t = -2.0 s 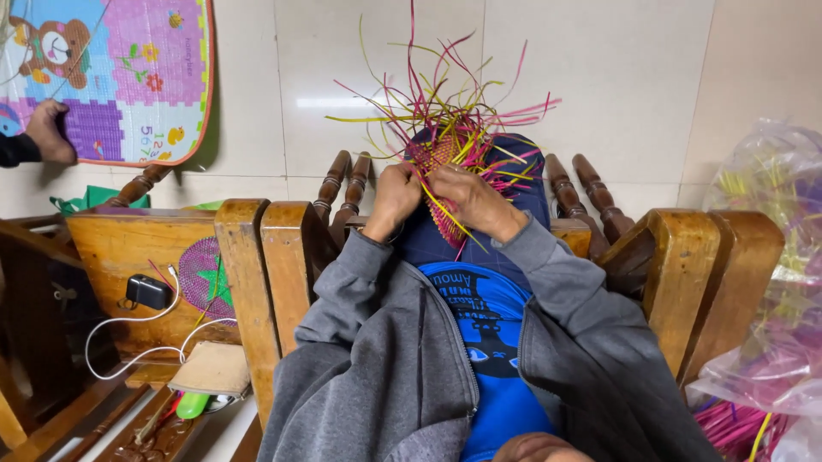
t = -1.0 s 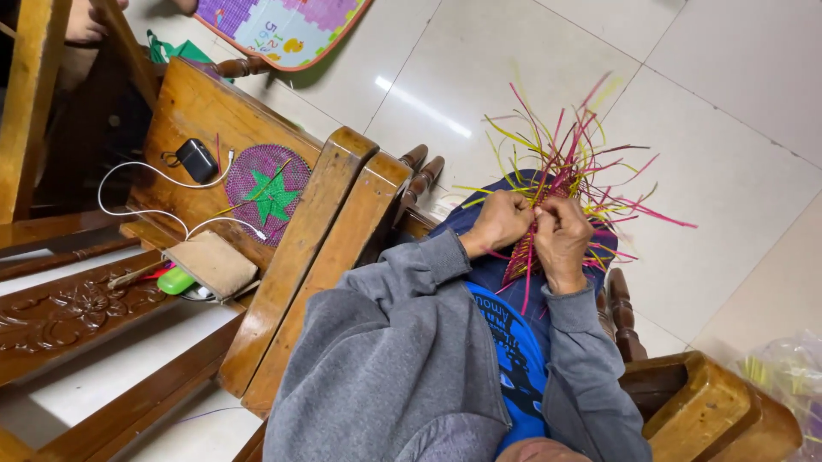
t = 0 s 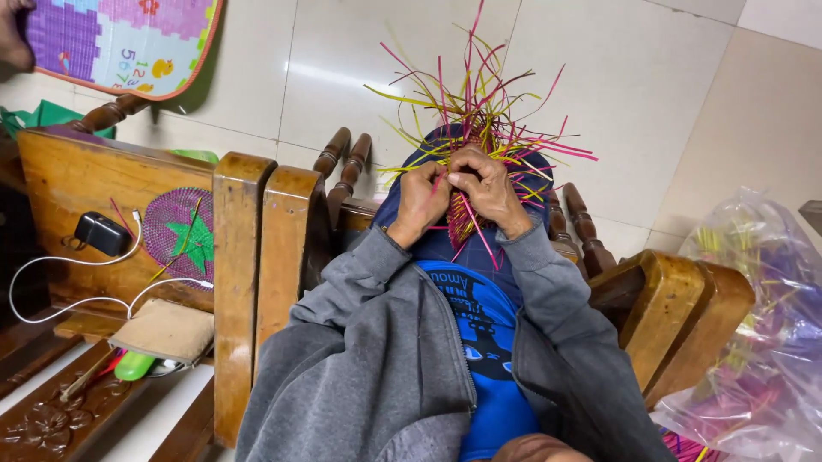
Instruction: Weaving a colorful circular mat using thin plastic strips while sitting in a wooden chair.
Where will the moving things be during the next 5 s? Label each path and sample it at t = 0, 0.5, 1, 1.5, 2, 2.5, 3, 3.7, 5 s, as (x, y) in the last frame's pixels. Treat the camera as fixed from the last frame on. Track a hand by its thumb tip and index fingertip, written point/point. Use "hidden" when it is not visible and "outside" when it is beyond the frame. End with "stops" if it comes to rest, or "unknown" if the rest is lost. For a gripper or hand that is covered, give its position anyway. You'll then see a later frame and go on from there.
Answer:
left hand: (444, 173)/(449, 172) (446, 176)/(453, 180) (447, 178)/(455, 175) (451, 173)/(457, 172) (451, 170)/(453, 168) (441, 176)/(449, 177) (452, 174)/(455, 172) (447, 163)/(450, 168) (433, 158)/(428, 164)
right hand: (446, 175)/(450, 175) (481, 160)/(476, 161) (458, 179)/(447, 176) (460, 185)/(448, 166) (458, 164)/(455, 167) (461, 182)/(451, 182) (463, 168)/(461, 162) (457, 173)/(457, 176) (457, 162)/(455, 166)

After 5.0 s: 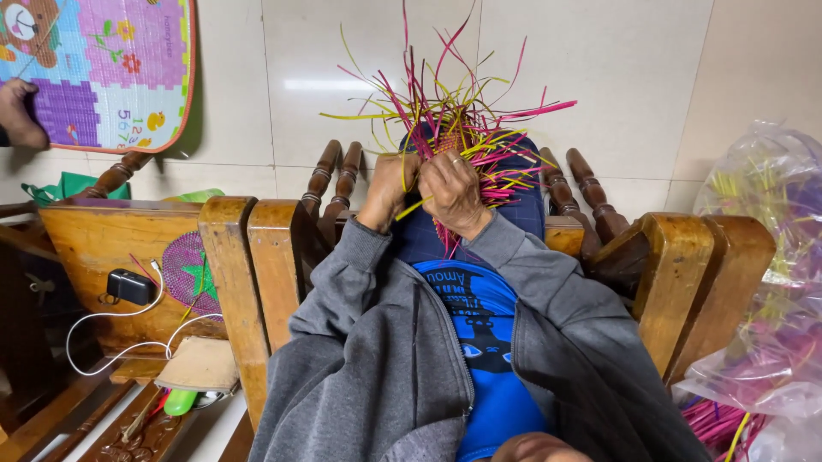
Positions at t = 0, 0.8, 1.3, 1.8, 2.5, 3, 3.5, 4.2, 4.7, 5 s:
left hand: (414, 162)/(410, 169) (426, 167)/(428, 173) (430, 172)/(437, 172) (428, 175)/(433, 175) (431, 171)/(433, 170) (420, 172)/(429, 171) (420, 166)/(430, 164) (421, 182)/(428, 185) (418, 185)/(421, 186) (421, 181)/(421, 186)
right hand: (426, 169)/(425, 174) (457, 144)/(464, 153) (433, 164)/(435, 159) (447, 179)/(444, 167) (432, 164)/(423, 163) (434, 181)/(429, 186) (434, 160)/(434, 155) (427, 197)/(427, 182) (421, 203)/(425, 177) (422, 203)/(426, 176)

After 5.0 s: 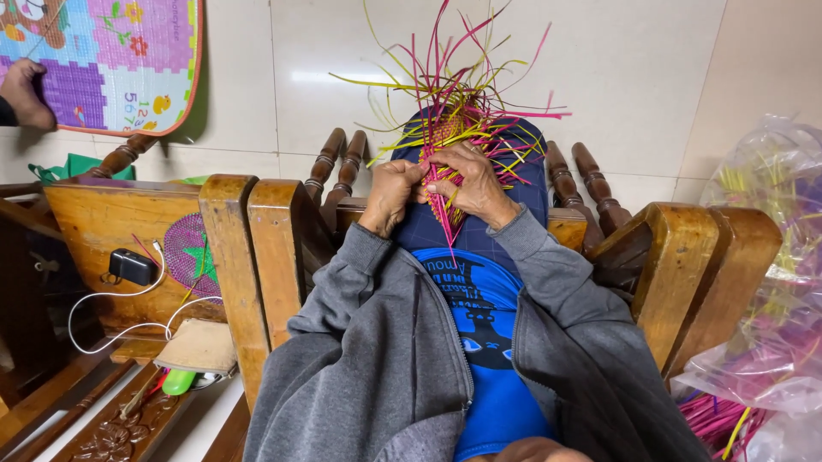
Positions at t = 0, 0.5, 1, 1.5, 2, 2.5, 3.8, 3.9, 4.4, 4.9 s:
pink and yellow woven mat with loose strips: (446, 154) (445, 155) (445, 154) (447, 156) (449, 154) (447, 152) (420, 179) (422, 177) (421, 180) (430, 169)
left hand: (425, 167)/(425, 173) (420, 175)/(422, 176) (418, 167)/(422, 168) (418, 165)/(421, 168) (420, 173)/(422, 173) (431, 166)/(433, 162) (380, 197)/(384, 200) stops
right hand: (424, 187)/(429, 160) (424, 187)/(427, 161) (422, 185)/(426, 159) (423, 185)/(426, 160) (425, 184)/(428, 159) (425, 188)/(428, 168) (402, 246)/(393, 230) (403, 252)/(394, 232) (485, 139)/(481, 155) (483, 141)/(486, 143)

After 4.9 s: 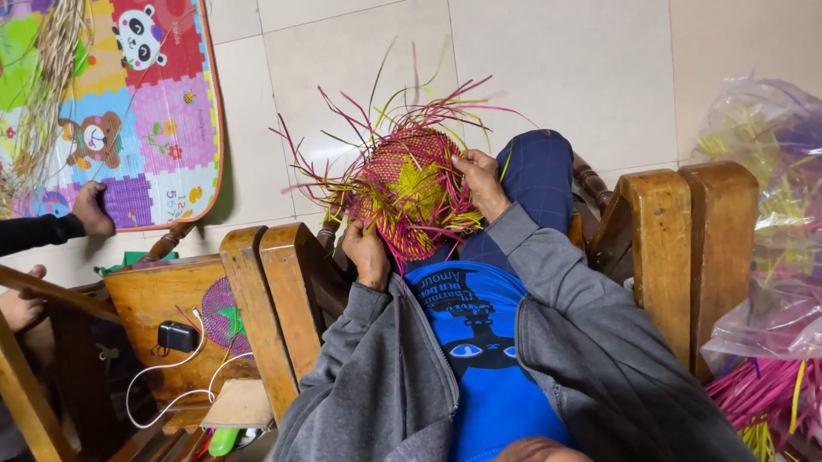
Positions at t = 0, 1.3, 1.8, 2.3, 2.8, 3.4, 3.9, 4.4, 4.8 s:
pink and yellow woven mat with loose strips: (411, 187) (412, 179) (418, 170) stops
left hand: (370, 221)/(372, 219) (404, 191)/(403, 190) (408, 187)/(406, 188) (403, 183)/(402, 180) (402, 180)/(400, 190) (396, 185)/(398, 188) (390, 183)/(394, 186) (399, 181)/(405, 183) (400, 188)/(409, 186)
right hand: (454, 154)/(458, 156) (407, 185)/(398, 175) (402, 180)/(395, 174) (405, 179)/(396, 176) (366, 224)/(362, 225) (391, 180)/(388, 179) (383, 177)/(384, 179) (392, 170)/(395, 170) (402, 169)/(398, 173)

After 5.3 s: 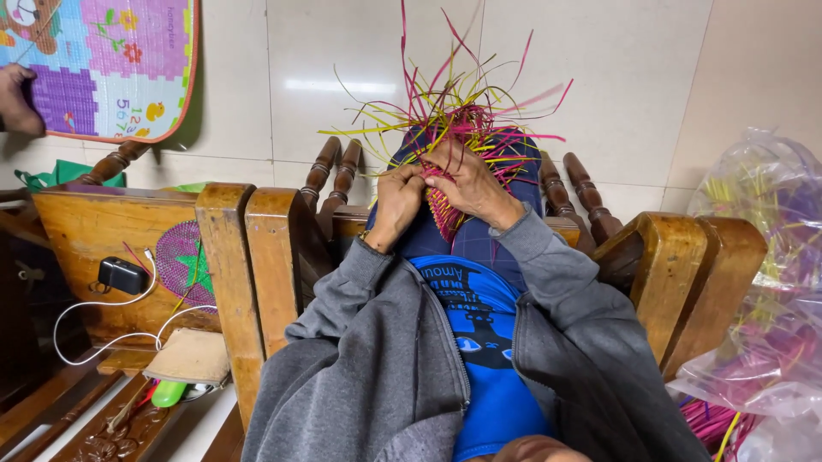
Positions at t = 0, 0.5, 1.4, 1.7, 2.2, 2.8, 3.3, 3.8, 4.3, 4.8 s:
left hand: (421, 179)/(429, 176) (424, 170)/(427, 168) (423, 171)/(425, 173) (423, 175)/(429, 170) (427, 174)/(431, 177) (418, 167)/(419, 171) (422, 168)/(426, 175) (415, 162)/(418, 167) (425, 170)/(432, 170) (427, 172)/(434, 175)
right hand: (424, 180)/(421, 159) (432, 165)/(423, 164) (431, 167)/(427, 162) (433, 172)/(431, 172) (438, 167)/(429, 163) (414, 191)/(407, 183) (422, 165)/(422, 165) (418, 165)/(419, 166) (435, 159)/(437, 162) (440, 155)/(443, 165)

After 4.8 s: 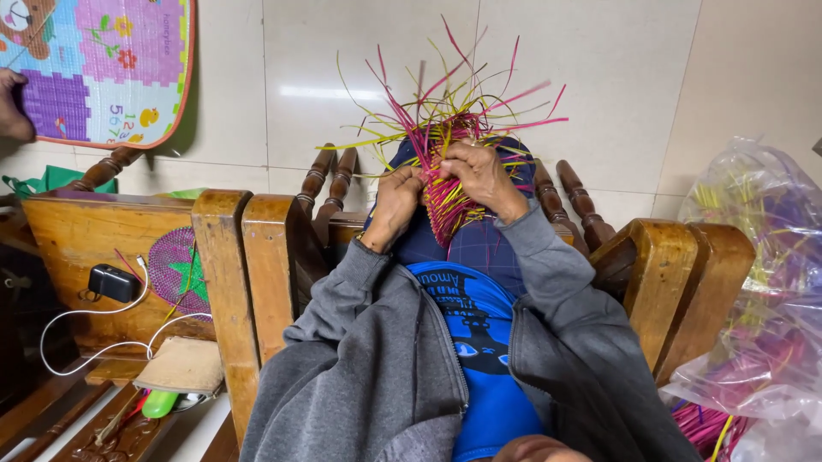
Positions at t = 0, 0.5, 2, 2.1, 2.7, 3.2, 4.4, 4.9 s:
left hand: (424, 178)/(431, 181) (421, 177)/(432, 175) (435, 171)/(439, 169) (428, 175)/(435, 168) (436, 174)/(436, 173) (432, 176)/(442, 168) (412, 163)/(414, 176) (412, 161)/(411, 164)
right hand: (438, 161)/(441, 171) (425, 179)/(424, 180) (429, 166)/(427, 173) (435, 159)/(431, 169) (440, 199)/(435, 201) (442, 173)/(435, 171) (434, 184)/(422, 183) (420, 184)/(427, 171)

